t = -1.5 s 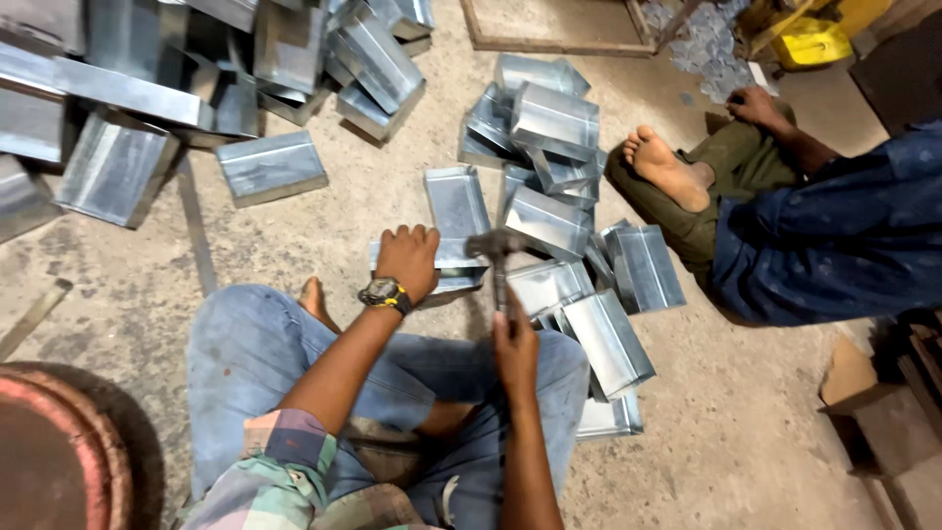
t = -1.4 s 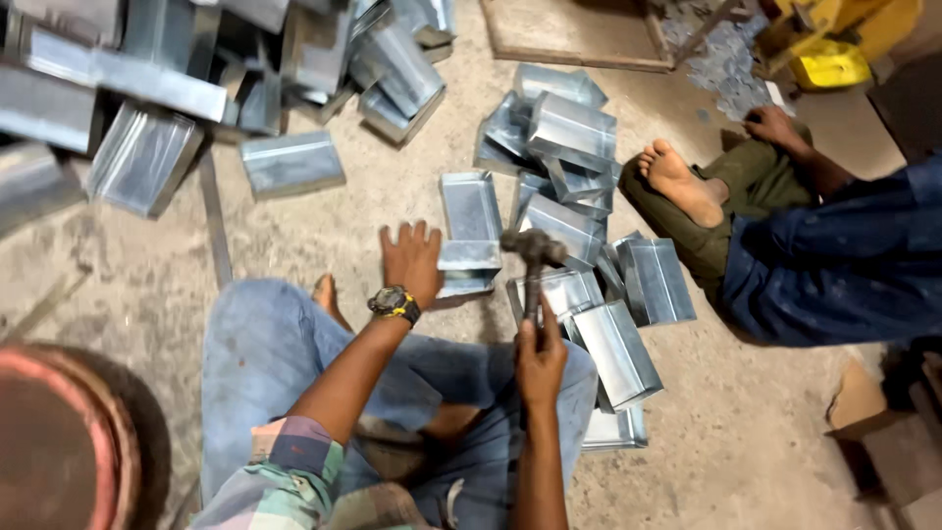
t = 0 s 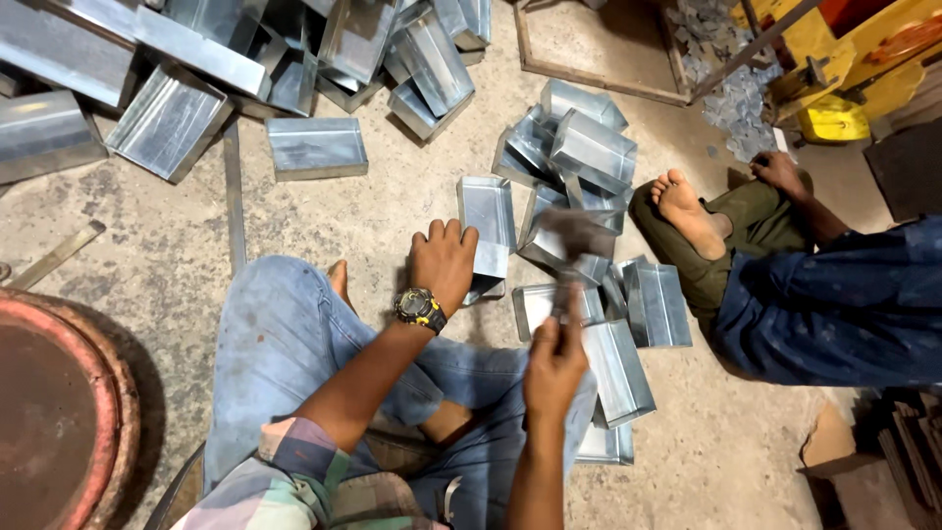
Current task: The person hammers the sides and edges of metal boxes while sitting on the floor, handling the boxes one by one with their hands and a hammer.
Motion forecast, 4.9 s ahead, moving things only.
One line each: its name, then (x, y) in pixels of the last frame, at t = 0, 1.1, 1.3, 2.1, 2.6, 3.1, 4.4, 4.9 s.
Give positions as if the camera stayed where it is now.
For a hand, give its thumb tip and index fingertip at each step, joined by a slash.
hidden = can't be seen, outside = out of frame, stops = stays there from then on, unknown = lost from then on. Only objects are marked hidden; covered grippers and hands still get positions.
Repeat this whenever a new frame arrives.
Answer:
ball-peen hammer: (568, 275) (556, 279) (586, 294) (524, 302) (561, 323) (580, 335) (575, 312) (568, 298)
open sheet-metal box: (487, 212) (487, 212) (487, 212) (487, 212) (487, 212) (487, 212) (476, 200) (467, 250)
left hand: (466, 248)/(467, 242) (446, 261)/(450, 245) (445, 263)/(449, 247) (411, 276)/(383, 235) (420, 273)/(413, 282) (415, 18)/outside (466, 227)/(474, 226) (479, 248)/(453, 206)
right hand: (546, 321)/(578, 286) (540, 315)/(563, 289) (561, 334)/(589, 306) (518, 343)/(537, 316) (543, 359)/(565, 333) (560, 362)/(582, 342) (557, 339)/(574, 323) (550, 338)/(575, 314)

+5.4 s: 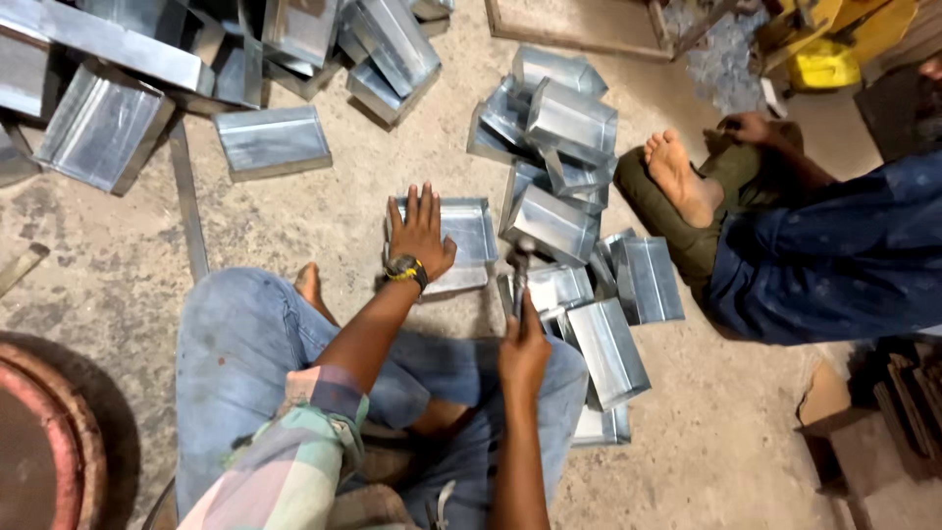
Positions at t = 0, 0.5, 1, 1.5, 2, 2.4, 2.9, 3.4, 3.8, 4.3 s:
ball-peen hammer: (520, 283) (515, 283) (502, 256) (497, 270) (544, 295) (601, 285) (524, 261) (516, 256) (559, 282) (772, 364)
open sheet-metal box: (442, 234) (438, 249) (431, 263) (433, 263) (437, 259) (438, 219) (435, 211) (438, 263) (442, 266) (453, 254)
left hand: (448, 240)/(430, 193) (447, 258)/(431, 202) (440, 282)/(430, 223) (440, 279)/(432, 226) (453, 289)/(453, 254) (468, 238)/(451, 188) (471, 237)/(449, 204) (468, 289)/(454, 245) (434, 228)/(435, 223) (445, 256)/(449, 232)
right hand: (511, 316)/(530, 287) (506, 320)/(525, 293) (499, 295)/(510, 277) (497, 309)/(512, 282) (532, 332)/(549, 311) (565, 335)/(595, 308) (518, 309)/(530, 288) (504, 294)/(526, 279) (536, 324)/(555, 307) (662, 332)/(689, 312)

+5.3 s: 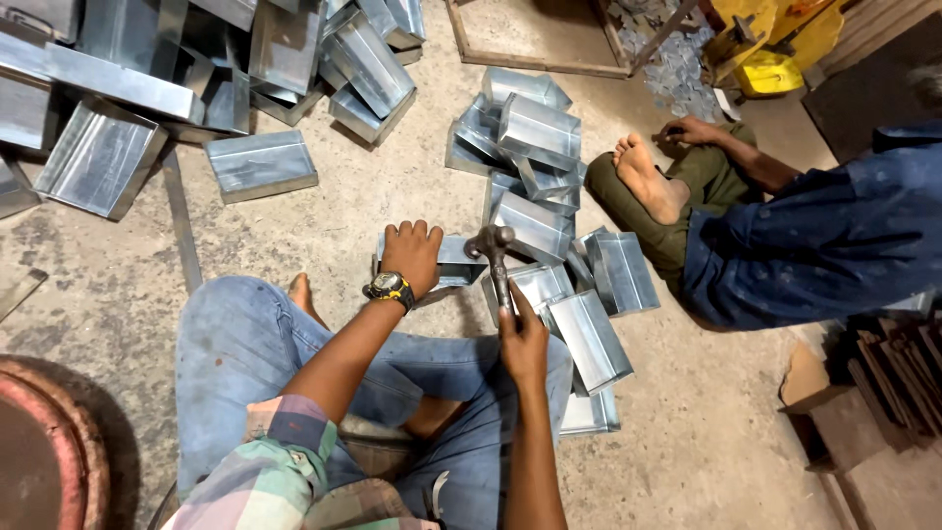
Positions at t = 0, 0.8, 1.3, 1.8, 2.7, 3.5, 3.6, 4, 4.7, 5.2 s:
ball-peen hammer: (497, 269) (565, 276) (451, 263) (431, 262) (492, 260) (428, 237) (448, 231) (466, 249) (511, 261) (704, 287)
open sheet-metal box: (431, 259) (433, 260) (448, 253) (454, 252) (403, 245) (456, 251) (454, 246) (432, 234) (422, 239) (397, 253)
left hand: (427, 259)/(432, 239) (382, 266)/(365, 240) (399, 275)/(388, 253) (398, 278)/(389, 255) (394, 238)/(399, 217) (399, 269)/(393, 241) (400, 268)/(394, 239) (396, 244)/(399, 217) (383, 245)/(377, 217) (394, 247)/(397, 237)
right hand: (499, 306)/(514, 279) (546, 319)/(572, 288) (448, 303)/(464, 269) (437, 308)/(449, 272) (489, 306)/(505, 274) (446, 274)/(444, 237) (462, 288)/(464, 252) (470, 306)/(486, 270) (508, 315)/(524, 281) (627, 327)/(685, 310)

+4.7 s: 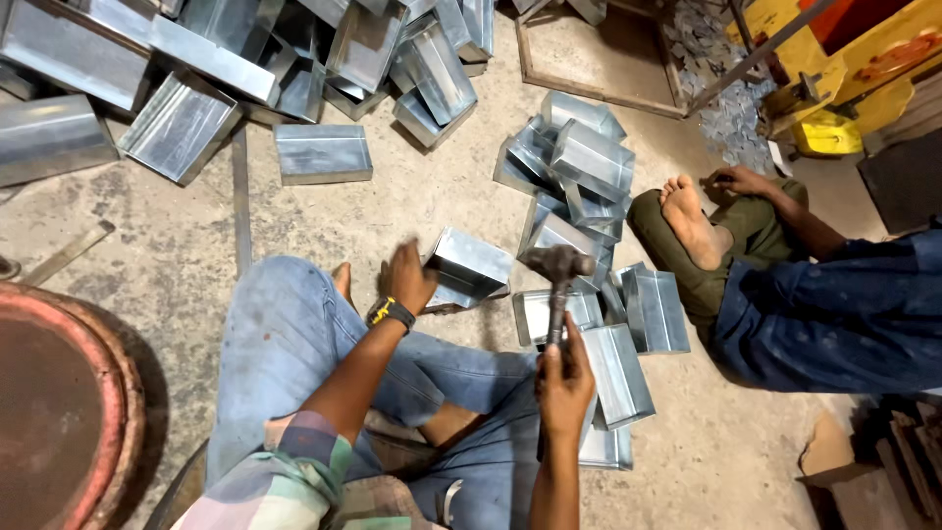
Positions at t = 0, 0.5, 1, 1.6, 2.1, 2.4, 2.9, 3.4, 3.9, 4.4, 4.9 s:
ball-peen hammer: (558, 299) (762, 353) (559, 295) (560, 303) (585, 321) (528, 296) (526, 269) (487, 284) (577, 318) (547, 310) (488, 297)
open sheet-metal box: (468, 265) (442, 276) (445, 271) (444, 271) (440, 275) (442, 274) (492, 267) (487, 268) (471, 276) (477, 283) (485, 285)
left hand: (430, 267)/(429, 239) (440, 270)/(445, 260) (441, 265)/(446, 256) (440, 266)/(445, 255) (439, 267)/(444, 256) (440, 265)/(444, 253) (449, 288)/(443, 266) (445, 285)/(444, 265) (451, 275)/(452, 247) (430, 297)/(415, 269) (431, 297)/(423, 271)
right hand: (550, 352)/(567, 320) (679, 382)/(740, 372) (545, 346)/(563, 320) (536, 346)/(555, 319) (551, 353)/(583, 327) (515, 335)/(538, 304) (513, 325)/(529, 284) (491, 340)/(500, 306) (560, 367)/(583, 337) (516, 357)/(548, 327) (480, 347)/(498, 319)

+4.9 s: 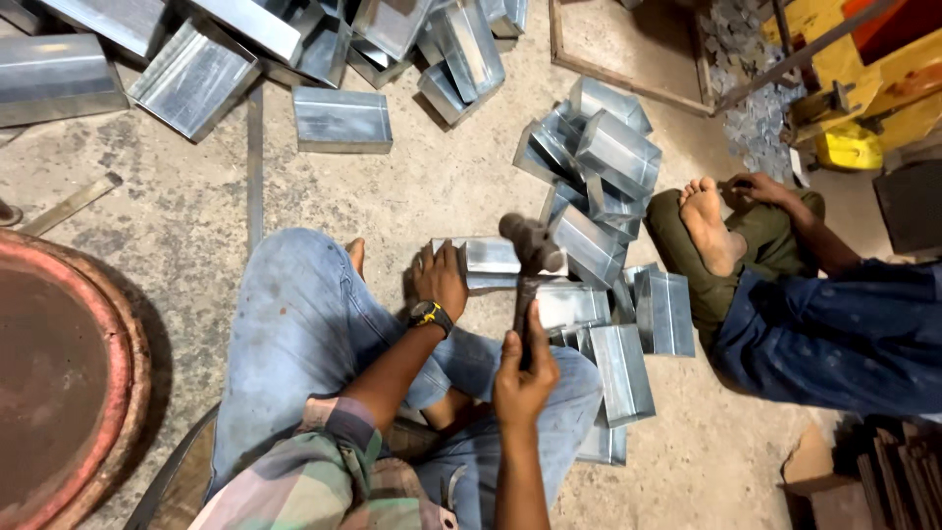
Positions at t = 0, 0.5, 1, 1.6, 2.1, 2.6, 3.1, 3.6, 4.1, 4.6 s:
ball-peen hammer: (527, 281) (685, 303) (638, 322) (531, 331) (548, 349) (551, 358) (536, 362) (539, 369) (538, 365) (552, 359)
open sheet-metal box: (512, 264) (492, 251) (494, 258) (488, 263) (447, 163) hidden hidden hidden hidden hidden
open sheet-metal box: (570, 306) (570, 306) (570, 306) (570, 306) (570, 306) (570, 306) (570, 306) (573, 325) (576, 314) (470, 256)
solid rectangular steel block: (462, 275) (462, 275) (462, 275) (462, 275) (462, 275) (462, 275) (479, 285) (500, 294) stops
left hand: (455, 270)/(449, 242) (497, 236)/(499, 229) (499, 238)/(503, 232) (486, 246)/(492, 234) (402, 188)/(401, 179) (439, 143)/(445, 108) (459, 232)/(452, 244) (596, 345)/(607, 332) (577, 327)/(583, 327) (487, 299)/(479, 278)
right hand: (513, 332)/(535, 305) (636, 361)/(678, 334) (600, 384)/(633, 354) (521, 377)/(540, 352) (529, 370)/(551, 351) (534, 378)/(561, 358) (520, 391)/(539, 373) (528, 381)/(548, 364) (526, 391)/(542, 372) (536, 386)/(557, 366)

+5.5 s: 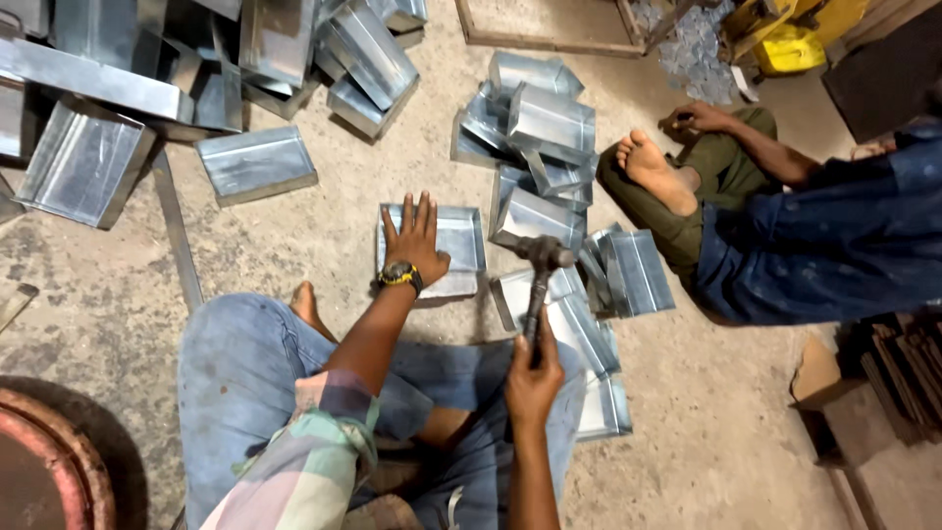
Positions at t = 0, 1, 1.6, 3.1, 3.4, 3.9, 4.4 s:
ball-peen hammer: (537, 289) (522, 272) (533, 291) (540, 275) (511, 286) (546, 280) (518, 269)
open sheet-metal box: (431, 241) (427, 276) (440, 259) (431, 276) (422, 266) stops
left hand: (444, 259)/(430, 205) (440, 301)/(426, 240) (430, 275)/(422, 246) (447, 301)/(422, 264) (435, 282)/(413, 263) (421, 251)/(427, 238) (429, 265)/(425, 243)
right hand: (522, 339)/(548, 311) (506, 316)/(524, 292) (520, 326)/(538, 303) (520, 327)/(545, 301) (504, 335)/(519, 306) (530, 335)/(551, 305) (515, 313)/(533, 289)

